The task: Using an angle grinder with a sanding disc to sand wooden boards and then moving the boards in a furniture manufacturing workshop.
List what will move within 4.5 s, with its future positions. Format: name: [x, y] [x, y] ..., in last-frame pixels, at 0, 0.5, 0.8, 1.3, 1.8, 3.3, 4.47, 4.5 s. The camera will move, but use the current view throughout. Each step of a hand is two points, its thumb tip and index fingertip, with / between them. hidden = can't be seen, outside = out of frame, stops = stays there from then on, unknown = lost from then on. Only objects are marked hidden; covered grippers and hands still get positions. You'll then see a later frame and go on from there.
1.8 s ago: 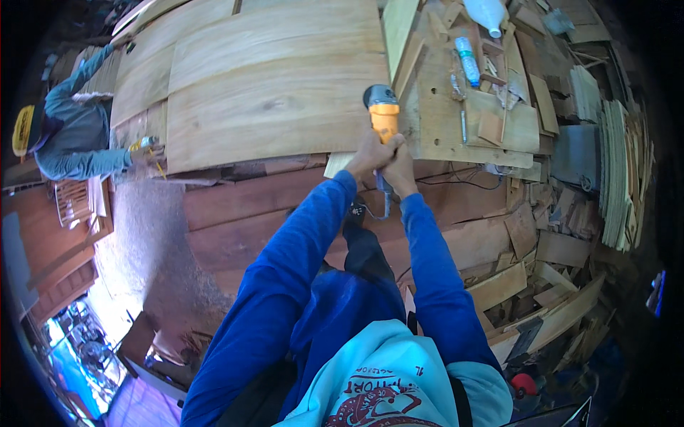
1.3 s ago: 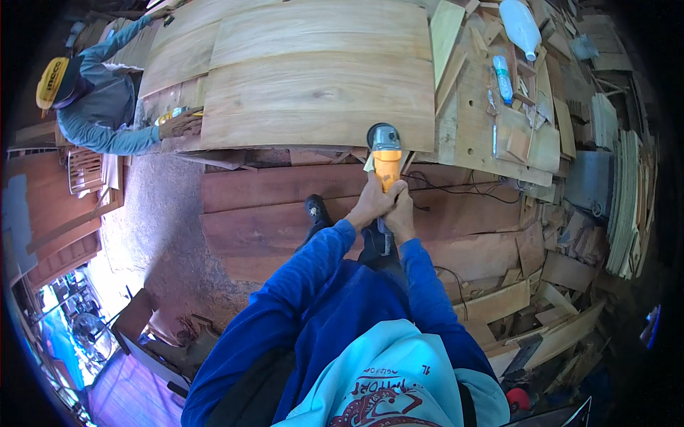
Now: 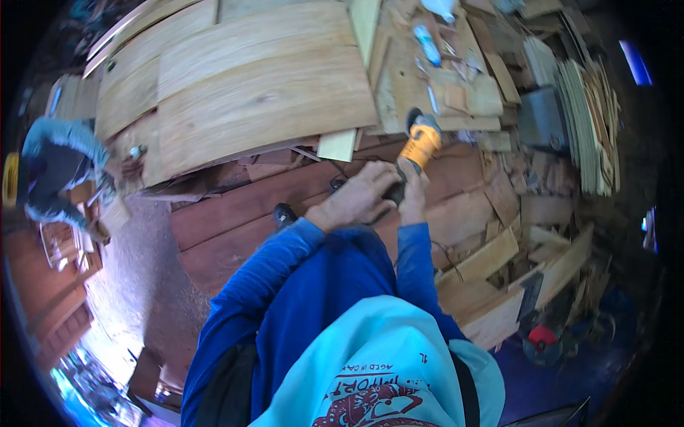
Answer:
orange angle grinder: [419, 147] [427, 123] [426, 123] [428, 114] [432, 114] [432, 111] [427, 117] [426, 115]
left hand: [391, 205]/[400, 179] [390, 182]/[405, 157] [395, 179]/[406, 156] [400, 171]/[406, 139] [409, 169]/[416, 143] [429, 141]/[411, 107] [425, 166]/[409, 157] [423, 165]/[406, 156]
right hand: [403, 158]/[403, 160] [406, 136]/[406, 138] [409, 137]/[409, 138] [417, 125]/[408, 127] [427, 127]/[413, 128] [405, 136]/[414, 134] [426, 142]/[406, 136] [424, 141]/[405, 135]

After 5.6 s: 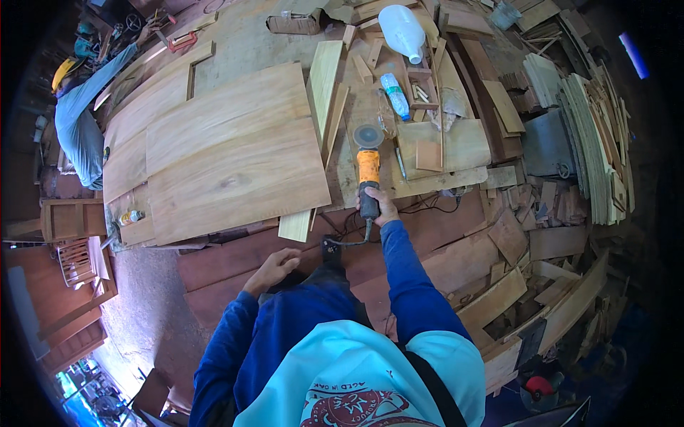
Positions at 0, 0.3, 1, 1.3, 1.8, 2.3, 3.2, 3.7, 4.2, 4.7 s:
orange angle grinder: [369, 169] [367, 170] [376, 148] [377, 153] stops
large light wooden panel: [233, 149] [233, 149] [233, 149] [233, 149] [233, 149] [234, 154] [227, 180] [239, 194] [255, 184] [262, 179]
left hand: [300, 261]/[302, 253] [284, 269]/[283, 262] [266, 269]/[265, 264] [256, 269]/[255, 267] [191, 259]/[197, 261] [176, 230]/[182, 236] [160, 263]/[165, 270] [153, 308]/[150, 297] [185, 331]/[166, 319] [187, 330]/[172, 317]
right hand: [368, 190]/[361, 189] [358, 194]/[363, 193] [371, 176]/[391, 170] [378, 184]/[398, 176] [335, 184]/[343, 182] [352, 180]/[355, 180] [361, 199]/[363, 202] [408, 131]/[407, 129] [404, 46]/[404, 45] [400, 48]/[399, 47]

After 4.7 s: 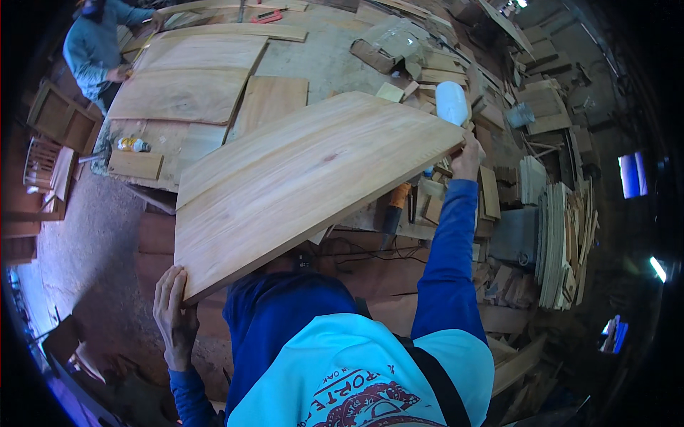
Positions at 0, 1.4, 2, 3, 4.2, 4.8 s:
large light wooden panel: [315, 176] [401, 77] [412, 68] [349, 122] [268, 130] [236, 114]
left hand: [192, 292]/[184, 271] [423, 194]/[425, 115] [433, 170]/[443, 83] [369, 197]/[348, 118] [203, 245]/[199, 165] [174, 219]/[175, 135]
right hand: [467, 131]/[464, 128] [335, 179]/[420, 129] [366, 146]/[448, 124] [353, 203]/[397, 153] [312, 96]/[357, 66] [276, 94]/[311, 64]

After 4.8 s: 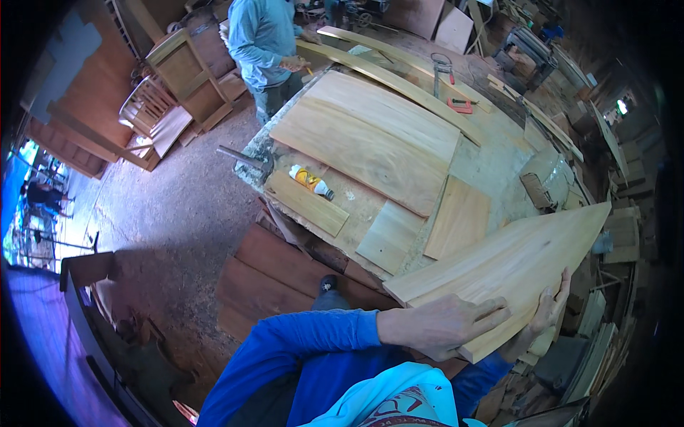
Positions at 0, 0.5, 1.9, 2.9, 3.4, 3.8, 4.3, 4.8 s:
large light wooden panel: [508, 272] [505, 267] [510, 264] [498, 261] [498, 263] [492, 248] stops
left hand: [459, 351]/[510, 306] [451, 353]/[500, 301] [448, 339]/[495, 305] [440, 328]/[487, 288] [436, 328]/[483, 287] [437, 323]/[481, 287] [435, 324]/[479, 287] [440, 322]/[480, 284]
right hand: [552, 289]/[566, 268] [545, 286]/[560, 273] [538, 296]/[558, 281] [546, 293]/[556, 275] [547, 292]/[560, 277] [533, 296]/[543, 271] [526, 297]/[544, 274] [538, 292]/[552, 273]

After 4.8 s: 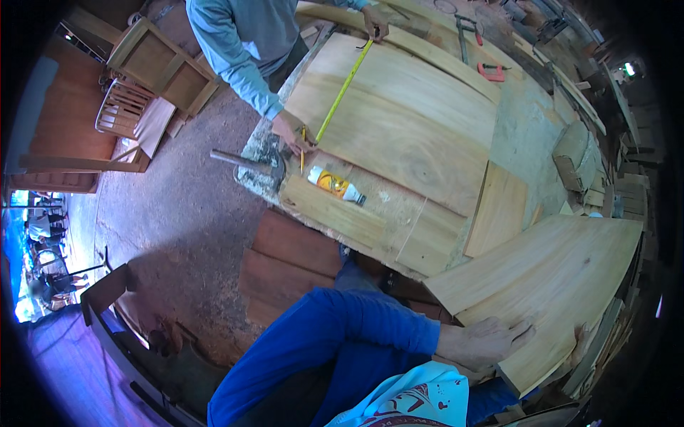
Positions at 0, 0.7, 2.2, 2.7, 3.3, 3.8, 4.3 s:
left hand: [490, 358]/[530, 326] [488, 355]/[527, 323] [482, 359]/[523, 330] [483, 362]/[519, 336] [483, 354]/[524, 327] stops

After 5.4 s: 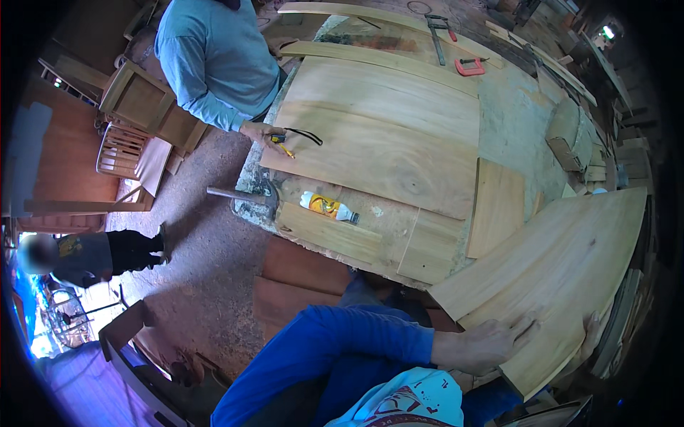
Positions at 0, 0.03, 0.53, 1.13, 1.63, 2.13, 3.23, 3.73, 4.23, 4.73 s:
large light wooden panel: [556, 278] [556, 280] [560, 295] [555, 295] [550, 287] [551, 284] [550, 282] [550, 285] [548, 276] [552, 280]
left hand: [488, 360]/[534, 324] [488, 359]/[533, 323] [492, 363]/[536, 327] [479, 366]/[519, 332] [388, 268]/[394, 242] [333, 241]/[328, 249] [322, 225]/[320, 241] [332, 231]/[330, 247] stops
right hand: [585, 330]/[598, 311] [586, 328]/[599, 308] [593, 313]/[602, 293] [594, 316]/[604, 291] [595, 319]/[612, 290] [602, 309]/[617, 285] [595, 306]/[613, 288] [600, 315]/[615, 293] [597, 310]/[613, 287] [600, 314]/[614, 293]

